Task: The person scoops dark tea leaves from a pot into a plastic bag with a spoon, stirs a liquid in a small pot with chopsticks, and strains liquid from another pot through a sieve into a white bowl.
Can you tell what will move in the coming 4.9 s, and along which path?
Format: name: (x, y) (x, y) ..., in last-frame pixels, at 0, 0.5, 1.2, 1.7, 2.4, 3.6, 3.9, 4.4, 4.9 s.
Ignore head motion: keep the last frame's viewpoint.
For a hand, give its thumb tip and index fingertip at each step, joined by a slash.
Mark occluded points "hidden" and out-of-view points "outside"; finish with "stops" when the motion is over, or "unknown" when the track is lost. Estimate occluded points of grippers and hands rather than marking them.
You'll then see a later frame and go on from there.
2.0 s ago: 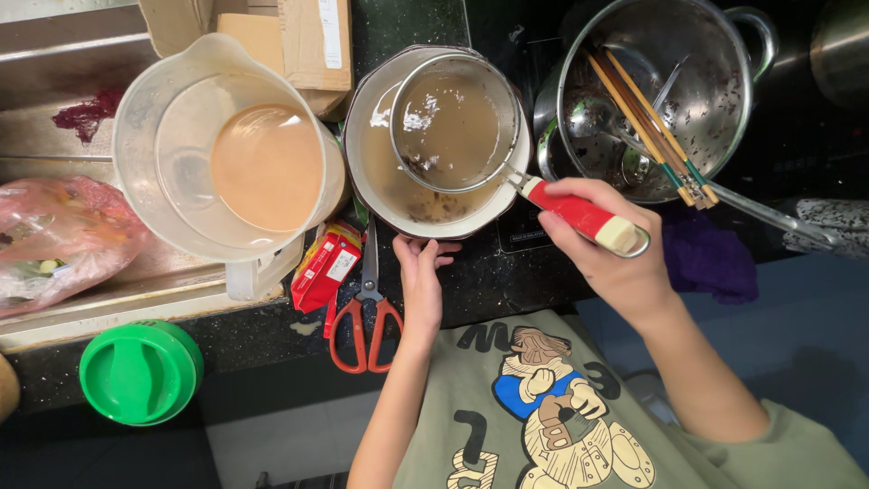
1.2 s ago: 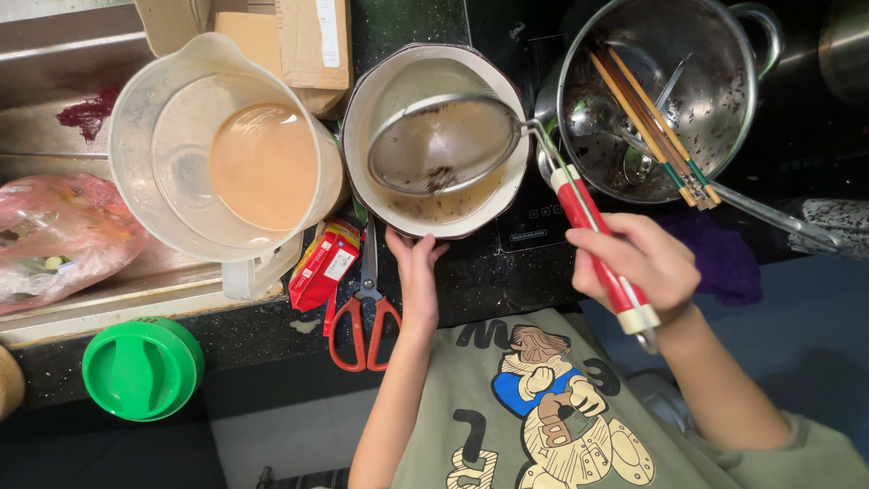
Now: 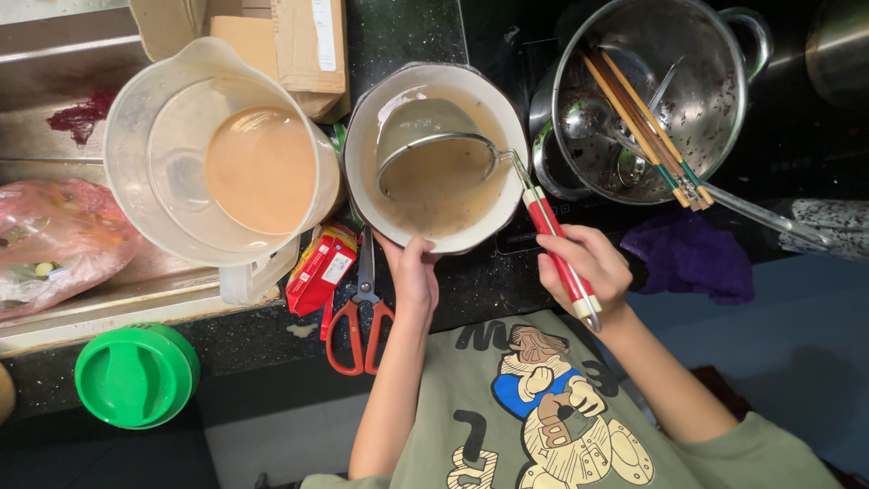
white bowl with dark rim: (436, 159) (474, 200) (508, 240) (501, 264) (405, 305) (249, 277) (252, 270) (256, 260) (250, 259)
mesh sieve with red handle: (439, 152) (470, 179) (497, 217) (488, 234) (401, 268) (259, 254) (259, 250) (256, 245) (248, 248)
left hand: (427, 243)/(382, 203) (455, 281)/(405, 231) (471, 321)/(428, 255) (461, 348)/(415, 276) (368, 392)/(327, 321) (214, 347)/(218, 283) (220, 339)/(226, 281) (225, 332)/(234, 279) (225, 332)/(233, 281)
right hand: (542, 250)/(547, 235) (565, 242)/(567, 225) (612, 257)/(613, 205) (612, 281)/(601, 227) (520, 309)/(510, 249) (319, 292)/(352, 243) (312, 280)/(345, 234) (310, 262)/(339, 217) (302, 254)/(323, 211)

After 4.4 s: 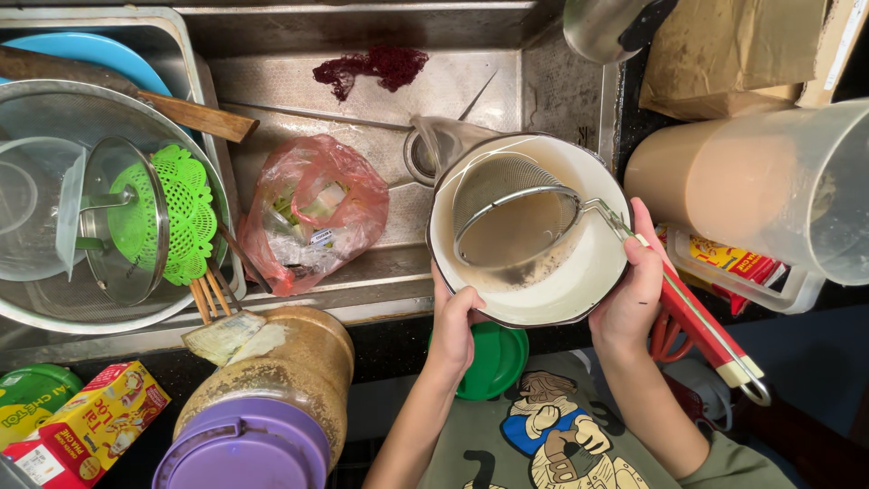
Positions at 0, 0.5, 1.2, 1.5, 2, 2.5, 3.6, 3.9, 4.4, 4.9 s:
white bowl with dark rim: (531, 230) (528, 227) (520, 229) (517, 227) (514, 224) (506, 218) (471, 208) stops
mesh sieve with red handle: (515, 212) (513, 214) (505, 217) (502, 215) (497, 214) (489, 209) (453, 203) stops
left hand: (475, 299)/(455, 243) (477, 299)/(456, 245) (469, 298)/(458, 248) (466, 294)/(463, 251) (462, 291)/(465, 252) (459, 287)/(479, 263) (436, 275)/(456, 263) (433, 274)/(448, 268) (430, 270)/(455, 263) (432, 270)/(456, 265)
right hand: (636, 242)/(634, 197) (631, 233)/(629, 190) (616, 227)/(619, 184) (612, 224)/(619, 182) (603, 219)/(612, 179) (586, 204)/(590, 173) (523, 163)/(520, 177) (514, 169)/(520, 141) stops

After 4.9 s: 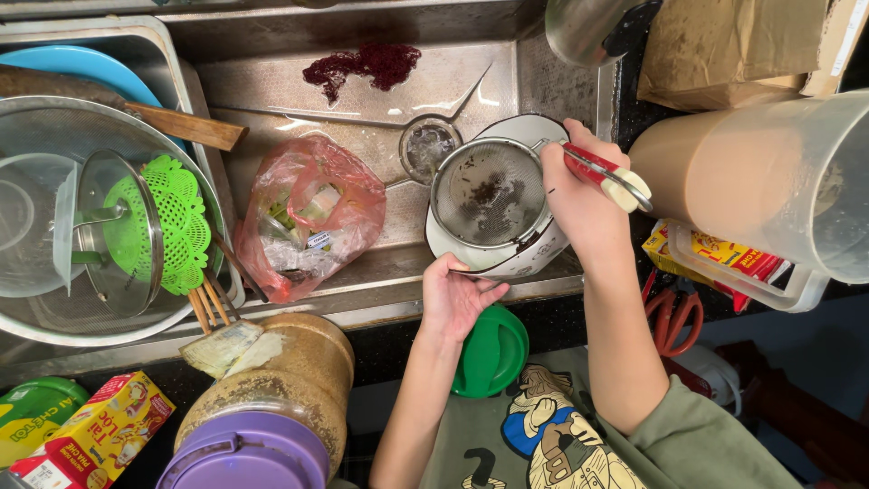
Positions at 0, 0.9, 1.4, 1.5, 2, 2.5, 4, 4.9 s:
white bowl with dark rim: (504, 198) (499, 198) (496, 195) (496, 196) (491, 201) (511, 204) outside outside
mesh sieve with red handle: (490, 193) (485, 192) (482, 189) (481, 190) (479, 193) (485, 193) outside outside
left hand: (461, 261)/(485, 256) (460, 260)/(490, 251) (456, 256)/(486, 248) (457, 255)/(487, 248) (454, 257)/(482, 246) (457, 266)/(476, 254) (678, 309)/(643, 243) (720, 254)/(673, 202)
right hand: (554, 146)/(565, 121) (542, 143)/(543, 150) (535, 135)/(545, 154) (531, 131)/(541, 152) (520, 135)/(532, 160) (563, 165)/(572, 135) (845, 284)/(862, 269) (814, 247)/(856, 231)

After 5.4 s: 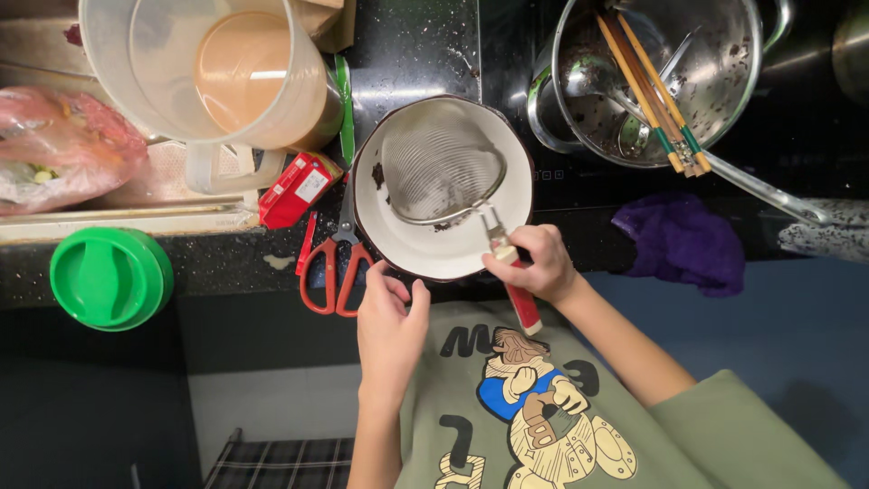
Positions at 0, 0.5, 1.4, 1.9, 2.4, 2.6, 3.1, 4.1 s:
mesh sieve with red handle: (443, 166) (440, 209) (444, 217) (446, 228) (441, 221) (446, 226) (623, 98) (584, 55)
left hand: (418, 285)/(389, 265) (424, 252)/(415, 236) (374, 239)/(365, 267) (368, 243)/(357, 269) (364, 246)/(355, 275) (355, 250)/(351, 279) (381, 248)/(374, 260) (543, 220)/(537, 220)
right hand: (496, 260)/(482, 262) (515, 286)/(519, 247) (498, 294)/(508, 292) (502, 297)/(512, 298) (501, 294)/(512, 295) (509, 295)/(518, 297) (609, 260)/(602, 273) (550, 193)/(564, 166)

